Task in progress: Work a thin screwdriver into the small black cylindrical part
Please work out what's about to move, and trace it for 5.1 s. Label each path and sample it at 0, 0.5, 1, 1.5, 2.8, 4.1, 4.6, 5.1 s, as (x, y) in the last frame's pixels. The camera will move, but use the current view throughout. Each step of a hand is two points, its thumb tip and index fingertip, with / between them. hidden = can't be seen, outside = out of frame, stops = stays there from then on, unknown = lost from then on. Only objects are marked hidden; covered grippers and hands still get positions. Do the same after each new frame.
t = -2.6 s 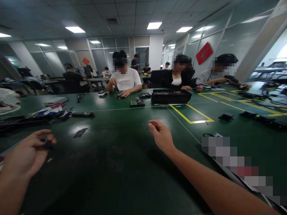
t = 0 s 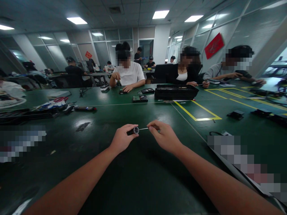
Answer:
right hand: (150, 127)/(147, 128) (149, 125)/(145, 126) (151, 124)/(148, 122) (152, 123)/(150, 121) (153, 119)/(154, 125) (150, 123)/(148, 129) (159, 116)/(157, 122) (154, 118)/(153, 123)

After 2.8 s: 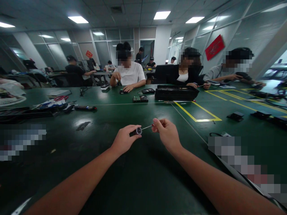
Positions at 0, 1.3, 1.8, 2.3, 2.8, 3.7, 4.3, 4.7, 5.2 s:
right hand: (153, 119)/(154, 125) (151, 123)/(149, 129) (160, 116)/(158, 122) (155, 118)/(153, 123) (152, 120)/(155, 132) (152, 120)/(154, 129) (153, 122)/(149, 120) (153, 122)/(152, 122) (160, 116)/(158, 121)

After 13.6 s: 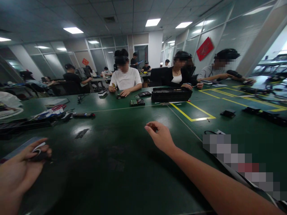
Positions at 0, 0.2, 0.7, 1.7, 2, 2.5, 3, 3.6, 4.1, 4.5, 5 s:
small black cylinder with silver rim: hidden (81, 135) (132, 127) (130, 131) (130, 131) (131, 131) (134, 134) stops
right hand: (146, 127)/(146, 126) (146, 128)/(145, 125) (147, 127)/(147, 128) (149, 124)/(148, 125) (148, 124)/(149, 127) (147, 125)/(152, 131) (150, 123)/(148, 126) (150, 125)/(148, 120) (150, 124)/(150, 123) (157, 119)/(155, 122) (153, 121)/(151, 124)

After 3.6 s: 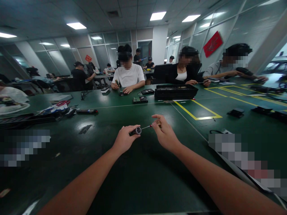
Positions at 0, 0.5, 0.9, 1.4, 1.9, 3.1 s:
left hand: (139, 135)/(141, 126) (138, 134)/(141, 126) (137, 133)/(140, 125) (138, 134)/(141, 127) (138, 130)/(137, 121) (154, 146)/(157, 143)
right hand: (153, 122)/(151, 117) (153, 121)/(153, 121) (161, 116)/(158, 119) (156, 118)/(155, 121) (161, 116)/(158, 119) (160, 117)/(157, 119)

